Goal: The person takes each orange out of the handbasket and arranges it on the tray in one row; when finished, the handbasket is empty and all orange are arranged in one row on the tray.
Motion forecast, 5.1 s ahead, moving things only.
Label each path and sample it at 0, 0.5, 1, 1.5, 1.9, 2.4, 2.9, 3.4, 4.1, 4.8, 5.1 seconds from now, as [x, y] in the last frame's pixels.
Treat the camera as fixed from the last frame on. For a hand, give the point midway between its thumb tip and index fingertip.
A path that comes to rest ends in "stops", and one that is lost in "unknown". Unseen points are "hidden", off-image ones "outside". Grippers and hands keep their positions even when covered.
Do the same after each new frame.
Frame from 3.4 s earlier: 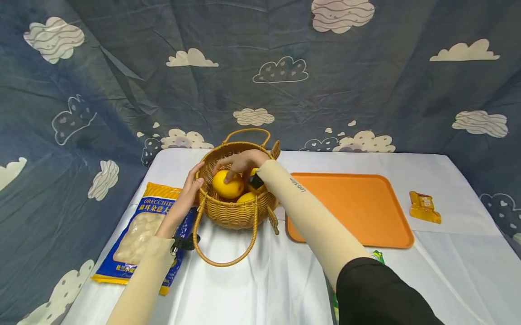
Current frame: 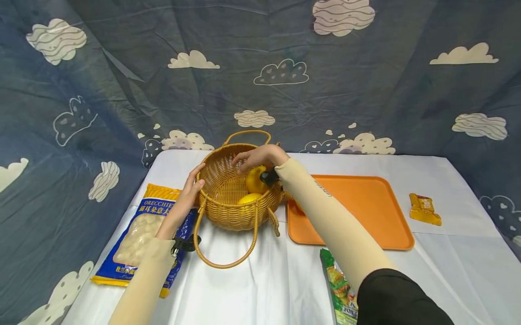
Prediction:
orange: [257, 180] [250, 180] [250, 179] [246, 176] [244, 160] [290, 154] [328, 167] [343, 181] [337, 198] stops
right hand: [242, 169] [240, 169] [243, 176] [243, 175] [242, 154] [292, 147] [331, 160] [346, 172] [340, 188] stops

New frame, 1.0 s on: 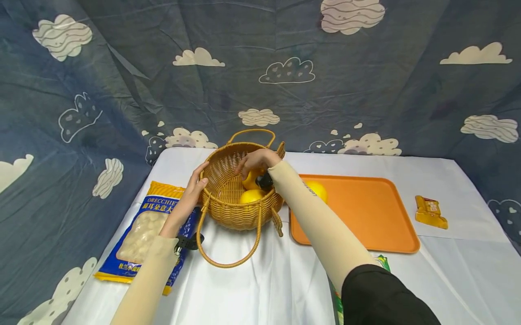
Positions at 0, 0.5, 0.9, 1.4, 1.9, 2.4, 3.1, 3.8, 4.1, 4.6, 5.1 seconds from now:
orange: [253, 179] [250, 175] [248, 159] [295, 154] [333, 167] [348, 182] [342, 199] stops
right hand: [247, 176] [247, 174] [246, 153] [297, 147] [337, 161] [351, 173] [345, 189] [343, 188] [344, 187] [344, 176] [289, 140]

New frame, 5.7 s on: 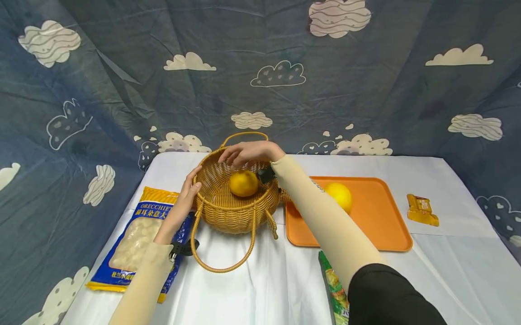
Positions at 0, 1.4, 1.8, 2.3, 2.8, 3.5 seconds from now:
orange: [244, 183] [236, 169] [252, 156] [326, 160] [378, 197] [368, 203]
right hand: [234, 165] [235, 166] [257, 143] [332, 148] [383, 184] [371, 191]

